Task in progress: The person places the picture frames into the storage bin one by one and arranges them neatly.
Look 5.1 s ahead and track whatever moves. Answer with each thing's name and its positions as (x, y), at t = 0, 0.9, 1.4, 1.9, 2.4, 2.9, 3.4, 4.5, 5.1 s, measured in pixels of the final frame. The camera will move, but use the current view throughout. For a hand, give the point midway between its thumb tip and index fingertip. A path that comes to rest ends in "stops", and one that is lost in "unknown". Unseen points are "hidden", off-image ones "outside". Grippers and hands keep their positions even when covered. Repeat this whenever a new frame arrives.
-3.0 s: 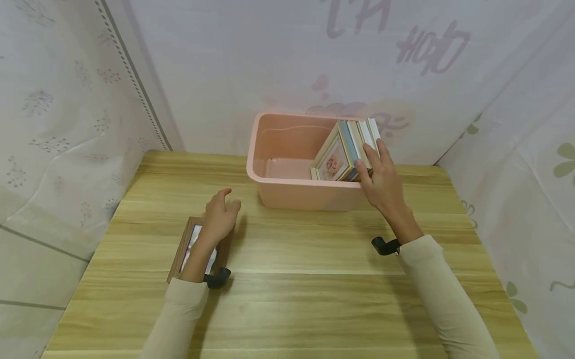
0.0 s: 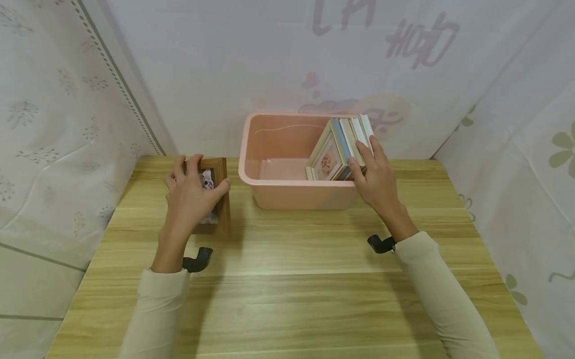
brown wooden picture frame: (205, 196) (223, 162) (234, 150) (244, 140) (260, 131) (272, 123) (283, 120) (306, 125) (311, 134)
left hand: (207, 166) (225, 133) (233, 124) (245, 117) (260, 109) (276, 107) (289, 109) (315, 117) (318, 128)

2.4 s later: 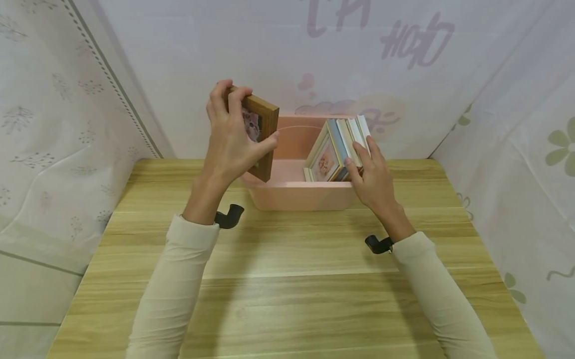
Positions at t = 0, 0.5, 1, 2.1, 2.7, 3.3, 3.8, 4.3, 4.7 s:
brown wooden picture frame: (255, 133) (268, 125) (278, 121) (302, 127) (307, 136) (310, 139) (314, 140) (313, 146) (313, 151)
left hand: (256, 111) (271, 109) (285, 111) (311, 118) (315, 129) (318, 130) (323, 132) (321, 140) (320, 145)

